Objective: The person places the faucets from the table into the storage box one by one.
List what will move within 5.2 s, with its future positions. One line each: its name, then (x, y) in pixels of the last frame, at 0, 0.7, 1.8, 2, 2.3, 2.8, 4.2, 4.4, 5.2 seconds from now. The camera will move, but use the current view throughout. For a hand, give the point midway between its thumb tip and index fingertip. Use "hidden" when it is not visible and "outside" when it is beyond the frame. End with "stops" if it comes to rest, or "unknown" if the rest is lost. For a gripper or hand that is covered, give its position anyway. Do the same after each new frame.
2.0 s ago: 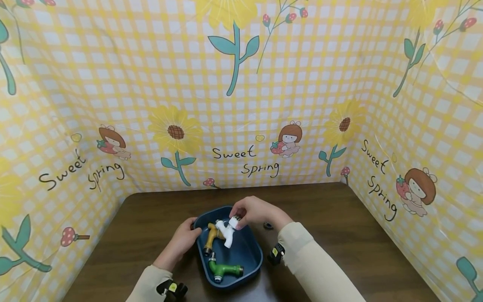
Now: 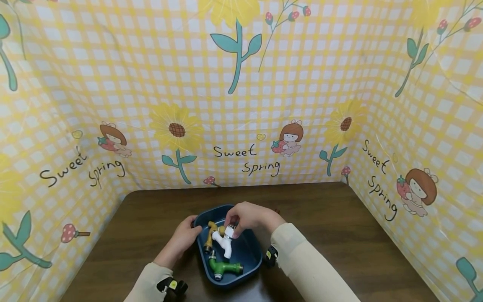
white faucet: (225, 242) (228, 246) (228, 248) (228, 249) (229, 249) (230, 250) (235, 248) stops
right hand: (222, 230) (223, 234) (224, 238) (224, 239) (225, 239) (225, 240) (227, 233) (228, 230) (230, 226)

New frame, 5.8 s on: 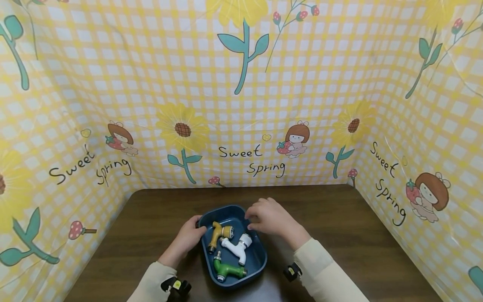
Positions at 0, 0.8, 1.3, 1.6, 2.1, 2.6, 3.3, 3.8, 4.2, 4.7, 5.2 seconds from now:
right hand: (238, 222) (246, 221) (251, 219) (252, 218) (257, 217) (264, 217) (272, 215) (272, 212) (270, 211) (270, 215) (269, 216)

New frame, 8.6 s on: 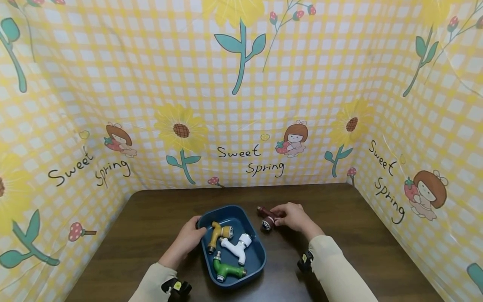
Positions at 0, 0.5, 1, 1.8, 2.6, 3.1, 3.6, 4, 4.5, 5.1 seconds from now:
reddish-brown faucet: (270, 216) (269, 210) (268, 207) (266, 203) (259, 201) (253, 202) (248, 203) (243, 205) (239, 209) (234, 212)
right hand: (264, 216) (263, 211) (263, 208) (260, 203) (253, 201) (247, 202) (242, 203) (237, 205) (233, 208) (228, 212)

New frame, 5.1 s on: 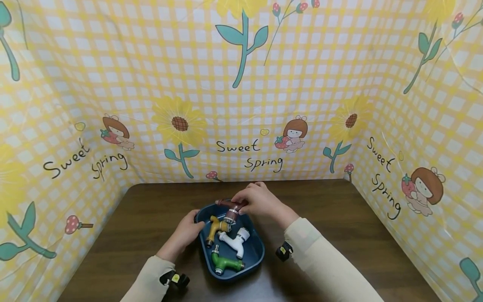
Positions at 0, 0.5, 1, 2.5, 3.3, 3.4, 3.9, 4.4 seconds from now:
reddish-brown faucet: (233, 207) (232, 209) (229, 215) (223, 223) (221, 227) (221, 228) (221, 230) (220, 234)
right hand: (227, 207) (226, 208) (225, 213) (218, 221) (216, 224) (216, 224) (216, 227) (216, 231)

